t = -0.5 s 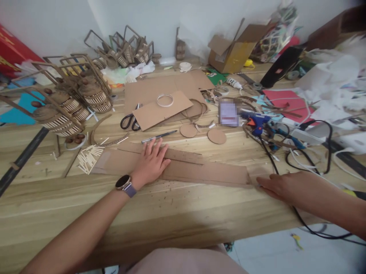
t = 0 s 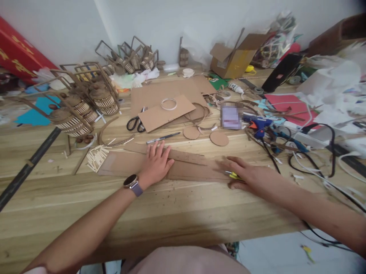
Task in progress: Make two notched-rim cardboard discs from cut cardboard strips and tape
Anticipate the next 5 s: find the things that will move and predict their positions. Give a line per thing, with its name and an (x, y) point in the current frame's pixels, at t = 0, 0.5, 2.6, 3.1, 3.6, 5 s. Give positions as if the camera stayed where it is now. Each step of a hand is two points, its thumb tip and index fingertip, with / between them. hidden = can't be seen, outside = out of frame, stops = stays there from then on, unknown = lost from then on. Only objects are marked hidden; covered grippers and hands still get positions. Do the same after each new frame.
yellow and black utility knife: (236, 177) (225, 165) hidden (192, 176) hidden hidden
long wide cardboard strip: (172, 167) (189, 170) (186, 169) stops
left hand: (172, 160)/(170, 147) (162, 165)/(160, 150) (176, 169)/(172, 152) (165, 158)/(168, 149) (160, 156)/(166, 148) (161, 162)/(171, 151)
right hand: (231, 180)/(219, 164) (220, 167)/(219, 163) (218, 168)/(209, 171) (191, 176)/(190, 173) (178, 177)/(175, 179) (202, 174)/(197, 171)

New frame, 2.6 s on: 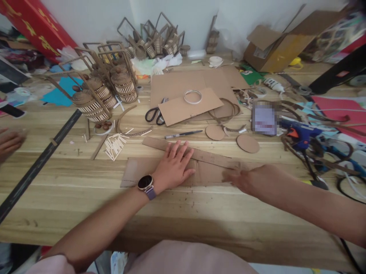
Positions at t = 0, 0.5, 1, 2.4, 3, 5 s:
yellow and black utility knife: hidden (213, 181) hidden hidden (239, 169) hidden
long wide cardboard strip: (208, 173) (208, 173) (208, 173) (208, 173) (226, 169) (222, 166)
left hand: (195, 171)/(192, 151) (185, 157)/(188, 147) (180, 155)/(187, 146) (179, 160)/(191, 150) (188, 155)/(195, 143) (181, 161)/(182, 147)
right hand: (245, 177)/(231, 178) (213, 182)/(211, 178) (198, 180)/(193, 181) (225, 181)/(218, 177) (233, 174)/(226, 161) unknown

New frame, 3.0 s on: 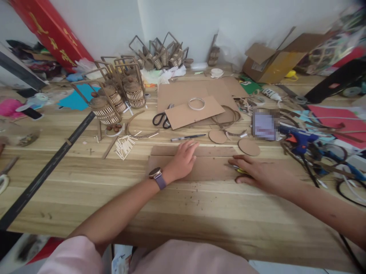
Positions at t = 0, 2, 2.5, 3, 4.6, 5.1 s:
left hand: (192, 156)/(199, 145) (186, 162)/(187, 149) unknown

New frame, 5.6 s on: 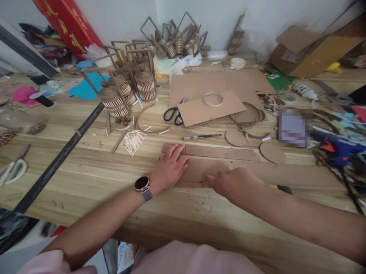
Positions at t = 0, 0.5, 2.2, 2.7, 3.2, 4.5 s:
yellow and black utility knife: (260, 186) (279, 184) (226, 179) hidden hidden hidden
right hand: (226, 182)/(213, 183) (228, 179)/(227, 180) (194, 175)/(186, 176) unknown

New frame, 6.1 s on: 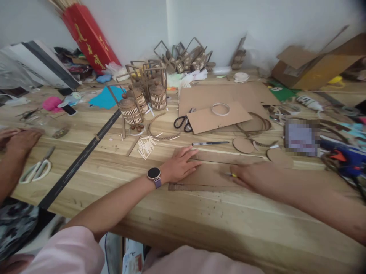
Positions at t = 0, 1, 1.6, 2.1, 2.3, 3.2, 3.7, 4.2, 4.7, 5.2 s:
yellow and black utility knife: (236, 176) (230, 150) (230, 150) (230, 150) (230, 150) (229, 150) (253, 157) outside outside outside
long wide cardboard strip: (251, 179) (226, 170) (224, 170) (221, 177) (212, 180) (211, 184) (210, 184) (207, 183) (207, 184) (198, 187)
left hand: (195, 168)/(200, 163) (189, 168)/(187, 170) (189, 168)/(189, 164) (186, 174)/(182, 175) (176, 177)/(175, 176) (165, 188)/(166, 188) (164, 185)/(164, 191) (169, 184)/(166, 185) (250, 198)/(248, 181) (254, 205)/(257, 187)
right hand: (231, 171)/(233, 171) (250, 180)/(239, 176) (243, 172)/(233, 161) (249, 183)/(241, 176) (282, 191)/(269, 181) (247, 159)/(242, 157) (258, 165)/(253, 162) outside/(351, 243) outside outside

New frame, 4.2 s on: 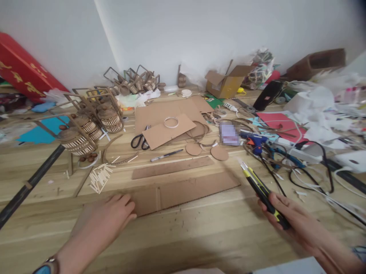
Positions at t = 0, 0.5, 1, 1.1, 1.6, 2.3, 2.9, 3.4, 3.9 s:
yellow and black utility knife: (264, 196) (282, 206) (284, 205) (285, 206) (285, 211) (270, 192) (268, 195) (265, 203) (259, 187)
long wide cardboard strip: (169, 196) (165, 198) (160, 203) (159, 203) (159, 203) (159, 203) (161, 201) (162, 200) (171, 196)
left hand: (129, 212)/(127, 215) (200, 198)/(198, 181) (207, 201)/(207, 184) (207, 200)/(208, 184) (205, 199)/(207, 185) (205, 199)/(209, 188) (203, 196)/(214, 190) (205, 194)/(215, 187) (214, 185)/(221, 178)
right hand: (263, 193)/(261, 206) (276, 203)/(283, 219) (284, 202)/(278, 206) (282, 203)/(277, 212) (283, 205)/(281, 221) (275, 202)/(262, 187) (271, 202)/(255, 188) (265, 207)/(253, 192) (260, 193)/(249, 179)

